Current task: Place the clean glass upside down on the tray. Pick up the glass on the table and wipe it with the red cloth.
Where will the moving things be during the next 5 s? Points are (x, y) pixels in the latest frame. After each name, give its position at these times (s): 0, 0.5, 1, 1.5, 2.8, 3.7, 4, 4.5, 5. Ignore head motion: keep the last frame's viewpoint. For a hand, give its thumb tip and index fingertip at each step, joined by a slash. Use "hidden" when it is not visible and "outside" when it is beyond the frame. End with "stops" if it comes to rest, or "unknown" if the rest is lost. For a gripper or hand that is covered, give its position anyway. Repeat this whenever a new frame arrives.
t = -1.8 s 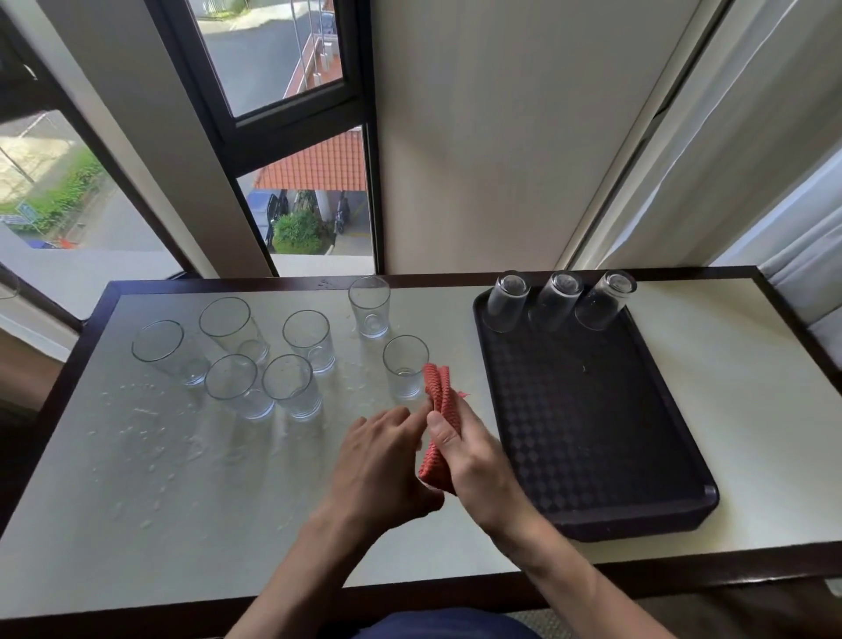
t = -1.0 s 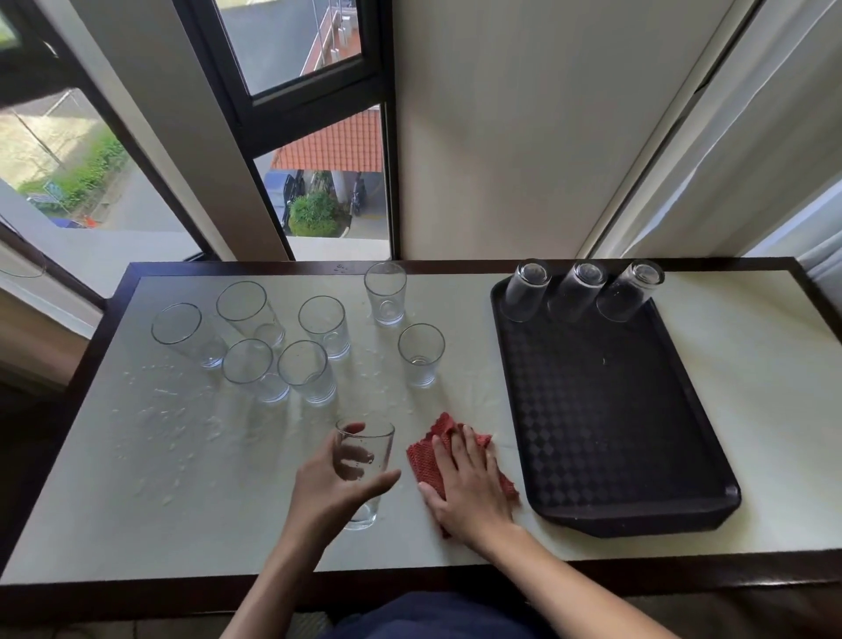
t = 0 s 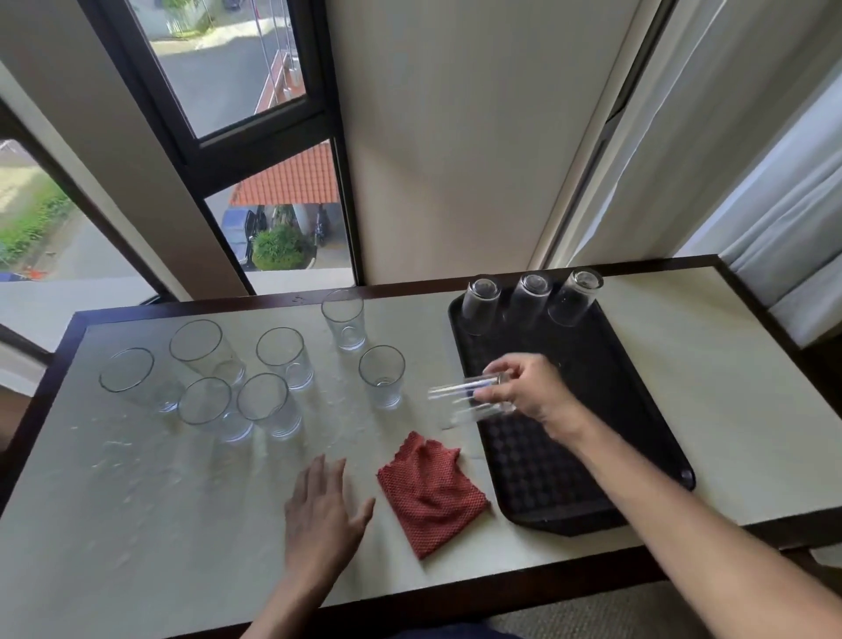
red cloth: (430, 494) (430, 494) (430, 494) (416, 482) (302, 472) (294, 467) (316, 430) (277, 473) (285, 475)
clear drinking glass: (474, 401) (491, 341) (483, 346) stops
clear drinking glass: (270, 404) (270, 404) (270, 404) (270, 404) (328, 448) (324, 446) (333, 454) (322, 451) (323, 449)
left hand: (374, 494)/(340, 460) (364, 515)/(331, 470) (363, 515)/(329, 462) (347, 500)/(312, 460) (335, 416)/(328, 401) (333, 395)/(355, 390) (324, 402)/(363, 394) (305, 419)/(351, 402) (312, 403)/(353, 398)
right hand: (475, 400)/(483, 380) (489, 337)/(481, 321) (473, 384)/(474, 348) (402, 508)/(402, 468) (345, 435)/(355, 369) (335, 447)/(359, 376) (346, 409)/(354, 360) (323, 451)/(346, 380) (327, 465)/(350, 390)

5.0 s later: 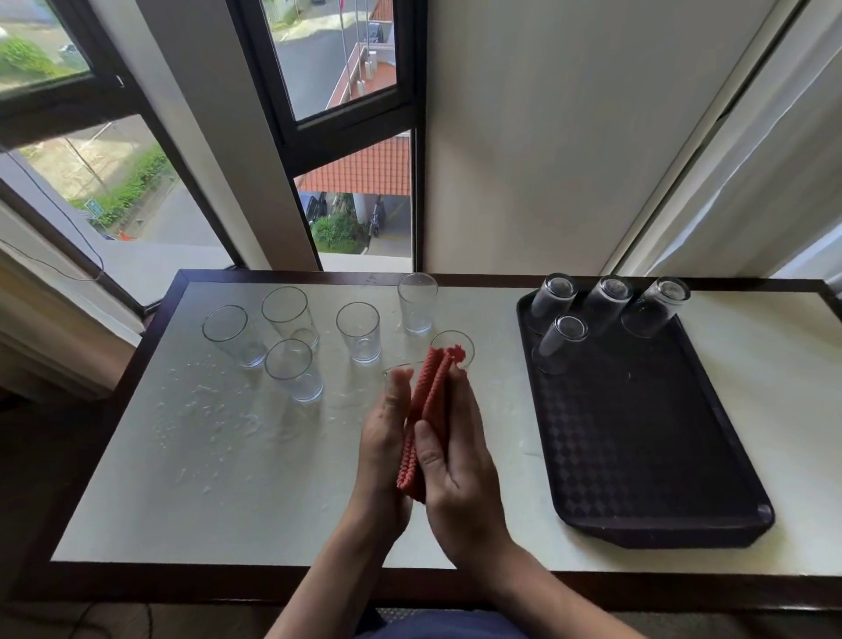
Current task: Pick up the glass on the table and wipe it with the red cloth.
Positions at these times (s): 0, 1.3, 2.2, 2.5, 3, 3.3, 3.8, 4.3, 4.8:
red cloth: (425, 415) (430, 422) (433, 414) (436, 414) (428, 399) (431, 417) (430, 424) (444, 459) (464, 453)
clear drinking glass: (405, 415) (410, 422) (412, 434) (416, 423) (416, 423) (412, 433) (411, 437) (416, 439) (433, 436)
left hand: (403, 370)/(434, 374) (421, 374)/(448, 376) (425, 387)/(434, 387) (414, 373)/(439, 375) (404, 371)/(427, 378) (426, 374)/(439, 381) (427, 379)/(439, 382) (448, 399)/(435, 393) (473, 432)/(423, 392)
right hand: (418, 428)/(441, 363) (423, 425)/(441, 373) (422, 421)/(449, 361) (427, 416)/(454, 361) (436, 385)/(447, 343) (433, 411)/(445, 361) (425, 425)/(433, 375) (446, 414)/(415, 401) (475, 400)/(425, 410)

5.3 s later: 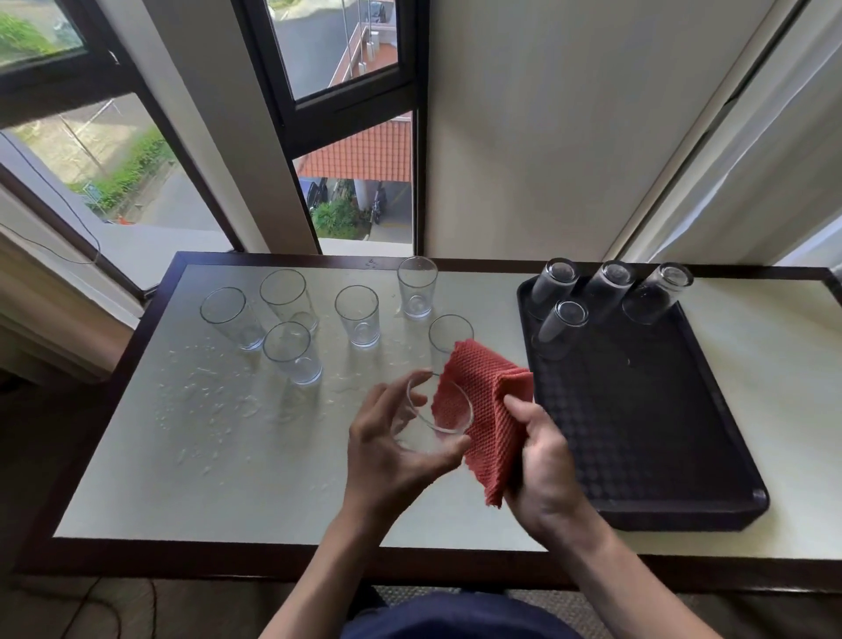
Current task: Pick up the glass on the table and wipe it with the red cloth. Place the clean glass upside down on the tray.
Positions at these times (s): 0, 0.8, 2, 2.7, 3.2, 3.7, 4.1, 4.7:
red cloth: (487, 411) (437, 429) (466, 474) (466, 474) (466, 474) (441, 473) (436, 459) (447, 459)
clear drinking glass: (434, 411) (443, 464) (548, 427) (616, 332) stops
left hand: (469, 439)/(436, 371) (475, 491)/(452, 448) (527, 459)/(473, 418) (489, 488)/(436, 416) (488, 487)/(437, 416) (426, 460)/(402, 423) (307, 459)/(292, 439) (317, 357)/(276, 342)
right hand: (498, 396)/(465, 402) (442, 398)/(426, 424) (562, 426)/(547, 410) (605, 334)/(607, 313) (608, 355)/(653, 332) (457, 465)/(452, 447) (407, 500)/(418, 445) (443, 431)/(430, 438)

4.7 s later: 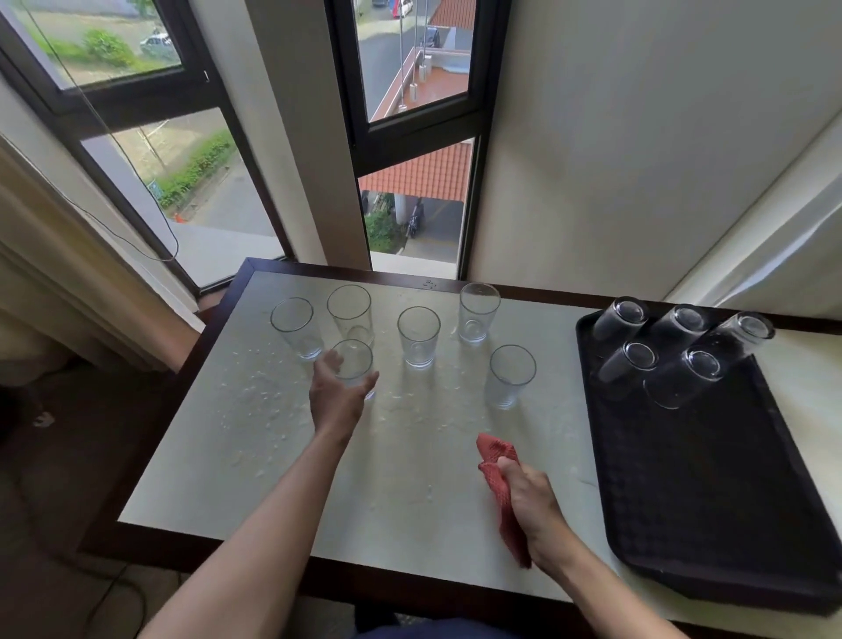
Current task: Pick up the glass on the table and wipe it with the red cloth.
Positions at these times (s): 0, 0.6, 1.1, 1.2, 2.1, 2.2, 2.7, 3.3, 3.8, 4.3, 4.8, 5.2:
red cloth: (503, 494) (467, 437) (489, 431) (499, 424) (485, 445) (488, 435) (495, 419) (503, 440) (486, 431) (481, 434) (482, 476) (508, 470)
clear drinking glass: (354, 369) (435, 433) (460, 447) (473, 453) (468, 464) (476, 463) (477, 470) (480, 461) (463, 472) (459, 482) (464, 474) (482, 483)
left hand: (376, 374)/(338, 355) (452, 399)/(428, 390) (474, 403)/(464, 407) (477, 404)/(468, 407) (476, 408)/(493, 418) (473, 412)/(497, 414) (501, 428)/(483, 409) (489, 414)/(473, 425) (446, 422)/(481, 430) (466, 424)/(490, 425) (465, 419)/(474, 429) (506, 431)/(499, 427)
right hand: (499, 464)/(483, 469) (462, 413)/(450, 390) (476, 439)/(502, 388) (497, 407)/(498, 373) (482, 449)/(497, 389) (487, 427)/(490, 374) (497, 410)/(476, 390) (504, 401)/(486, 395) (487, 420)/(478, 404) (485, 438)/(468, 412) (479, 439)/(485, 405) (512, 426)/(489, 413)

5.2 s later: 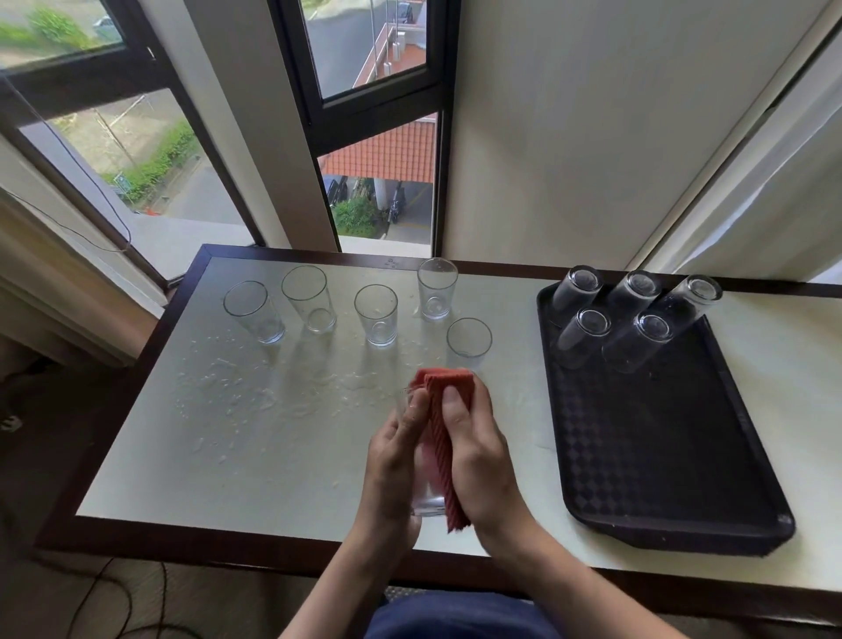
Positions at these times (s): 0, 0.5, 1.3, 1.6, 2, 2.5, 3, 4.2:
red cloth: (445, 435) (441, 454) (476, 447) (466, 458) (468, 468) (465, 452) (465, 455) (433, 458)
clear drinking glass: (426, 451) (421, 443) (446, 451) (446, 434) (443, 412) (452, 459) (450, 463) (593, 433)
left hand: (442, 397)/(447, 397) (432, 379)/(440, 397) (465, 403)/(460, 414) (482, 403)/(434, 380) (480, 437)/(437, 377) (484, 495)/(456, 445) (486, 488)/(462, 449) (563, 442)/(534, 411)
right hand: (449, 392)/(432, 382) (442, 397)/(431, 395) (482, 385)/(460, 411) (468, 402)/(429, 417) (495, 416)/(453, 434) (450, 390)/(431, 396) (448, 393)/(434, 434) (597, 438)/(576, 435)

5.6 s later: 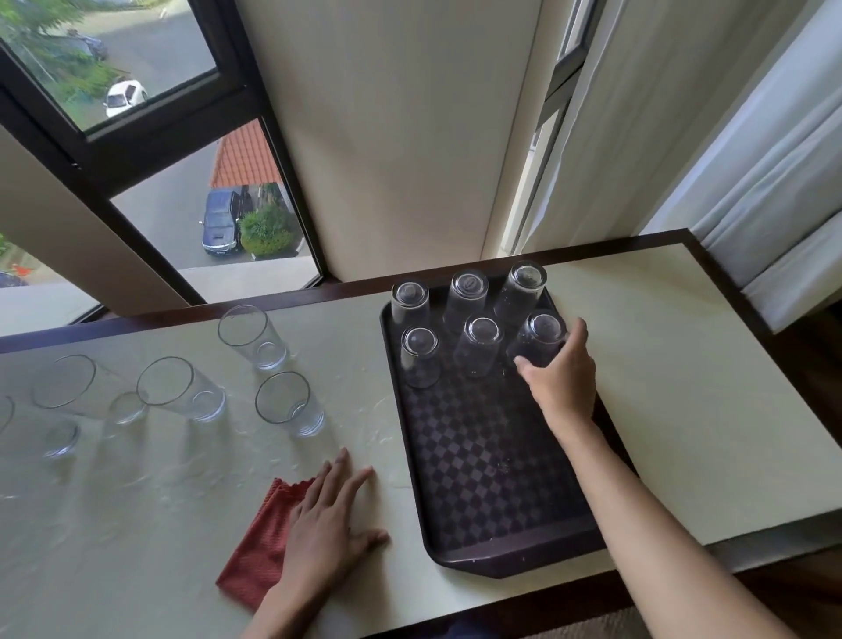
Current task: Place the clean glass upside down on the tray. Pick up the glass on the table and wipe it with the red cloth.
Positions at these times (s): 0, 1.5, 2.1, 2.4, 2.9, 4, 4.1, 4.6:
red cloth: (267, 543) (293, 525) (356, 481) (300, 484) (187, 499) (195, 533) (192, 534) (184, 530)
clear drinking glass: (289, 403) (289, 403) (291, 409) (227, 496) (200, 552) (192, 548) (191, 547) (189, 556)
left hand: (393, 526)/(370, 456) (190, 592)/(171, 552) (311, 428)/(280, 394) (216, 472)/(239, 452) (153, 492)/(235, 483) (161, 491)/(247, 484) (166, 500)/(247, 491) (164, 505)/(232, 494)
right hand: (517, 357)/(577, 322) (299, 496)/(292, 495) (387, 439)/(357, 448) (312, 453)/(315, 431) (185, 468)/(215, 421) (187, 528)/(207, 482) (171, 535)/(218, 472) (167, 537)/(204, 473)

